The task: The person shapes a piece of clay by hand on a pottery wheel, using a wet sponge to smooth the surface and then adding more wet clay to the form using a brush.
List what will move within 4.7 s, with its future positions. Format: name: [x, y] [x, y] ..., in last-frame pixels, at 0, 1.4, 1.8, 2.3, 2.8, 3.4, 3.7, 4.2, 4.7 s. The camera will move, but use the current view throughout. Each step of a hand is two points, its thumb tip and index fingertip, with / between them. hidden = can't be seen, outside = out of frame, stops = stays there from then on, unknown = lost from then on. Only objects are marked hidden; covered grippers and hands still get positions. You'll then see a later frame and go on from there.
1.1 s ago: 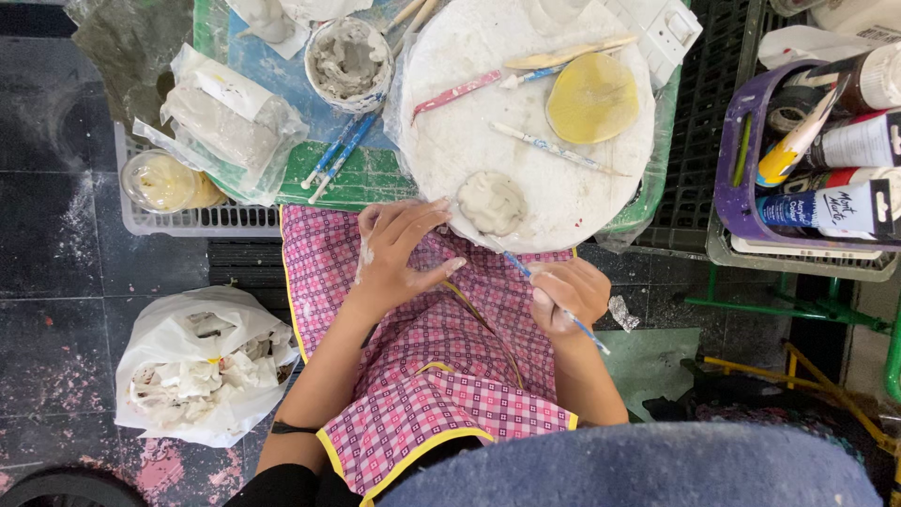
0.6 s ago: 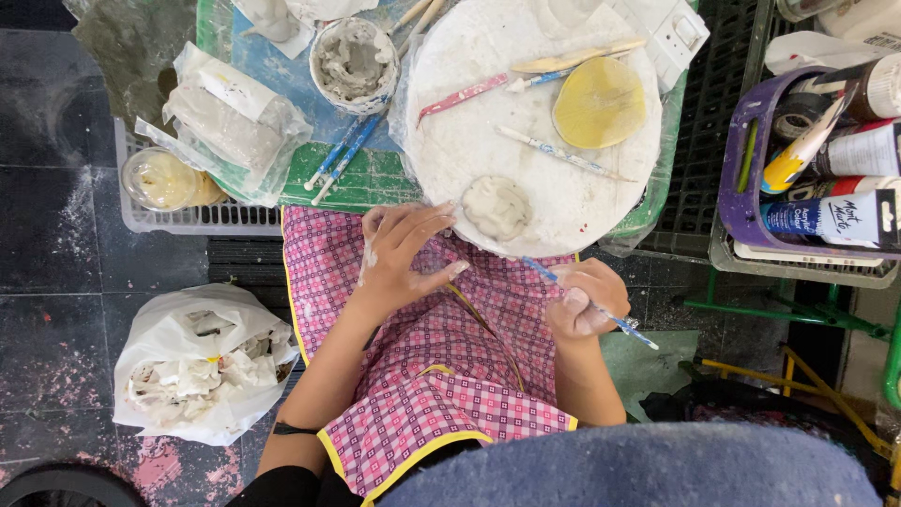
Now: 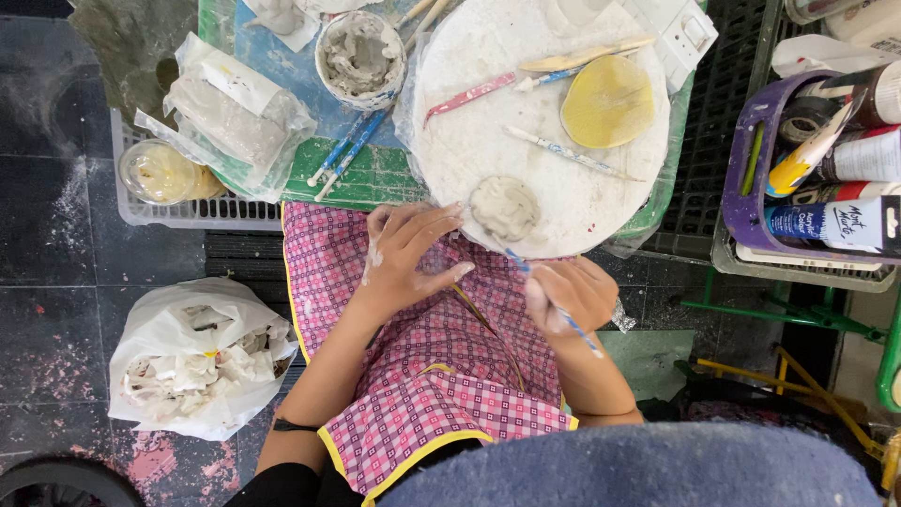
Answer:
thin blue paintbrush: [546, 296] [571, 261] [578, 270] [850, 25] [727, 147] [605, 268] [611, 266] [596, 282] [586, 278]
round white pottery wheel: [541, 124] [541, 124] [541, 124] [533, 144] [543, 127] [543, 112] stops
left hand: [467, 266]/[455, 221] [468, 268]/[458, 223] [469, 268]/[458, 223] [464, 286]/[458, 246] [459, 246]/[458, 219] [476, 231]/[476, 203] [475, 234]/[475, 205] stops
right hand: [527, 274]/[535, 270] [563, 243]/[554, 246] [568, 250]/[560, 251] [854, 62]/[868, 58] unknown

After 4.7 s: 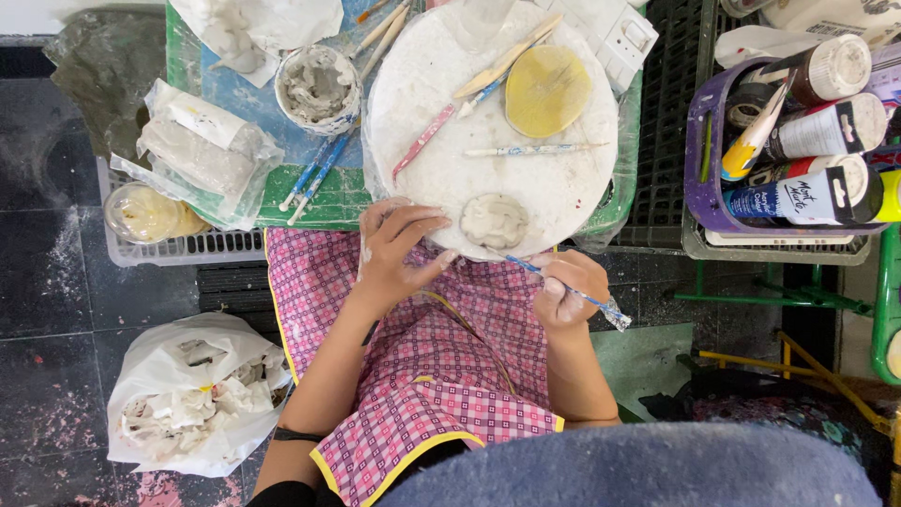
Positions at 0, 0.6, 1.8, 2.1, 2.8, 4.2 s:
thin blue paintbrush: [555, 282] [586, 236] [584, 240] [588, 239] [581, 274] [532, 236]
left hand: [453, 253]/[445, 223] [463, 246]/[436, 219] [469, 249]/[443, 224] [454, 250]/[442, 229] [450, 250]/[445, 237] [459, 277]/[466, 250]
right hand: [557, 281]/[552, 269] [620, 230]/[597, 231] [619, 233]/[594, 234] [622, 232]/[595, 233] [577, 269]/[561, 263] [509, 223]/[518, 226]

